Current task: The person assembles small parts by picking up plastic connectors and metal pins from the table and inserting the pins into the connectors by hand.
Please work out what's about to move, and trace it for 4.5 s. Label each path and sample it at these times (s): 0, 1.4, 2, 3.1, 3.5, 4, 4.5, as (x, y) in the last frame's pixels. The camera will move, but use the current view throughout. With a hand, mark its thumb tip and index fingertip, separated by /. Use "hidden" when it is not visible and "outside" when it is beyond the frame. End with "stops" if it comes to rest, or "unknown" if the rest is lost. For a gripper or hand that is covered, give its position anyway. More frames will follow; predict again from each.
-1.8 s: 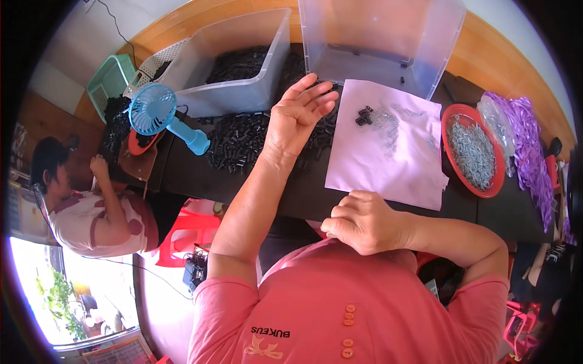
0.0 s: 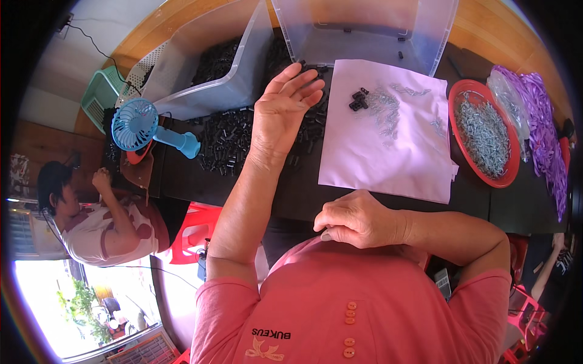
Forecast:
left hand: (301, 106)/(298, 66) (291, 107)/(289, 104) (288, 111)/(284, 105) (285, 107)/(278, 107) (285, 106)/(280, 106) (281, 107)/(275, 105) (287, 105)/(282, 104)

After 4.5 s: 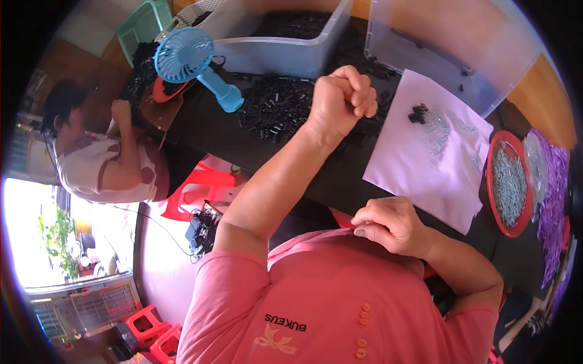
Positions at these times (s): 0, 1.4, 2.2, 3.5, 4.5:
left hand: (356, 93)/(353, 89) (376, 103)/(375, 100) stops
right hand: (359, 229)/(361, 223) (367, 227)/(370, 217) stops

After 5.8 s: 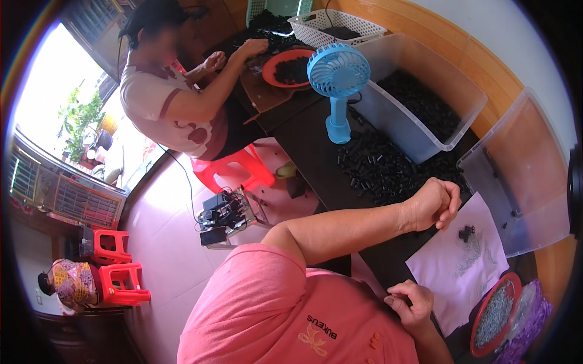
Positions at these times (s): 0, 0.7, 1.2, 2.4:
left hand: (447, 212)/(449, 211) (444, 201)/(446, 200) stops

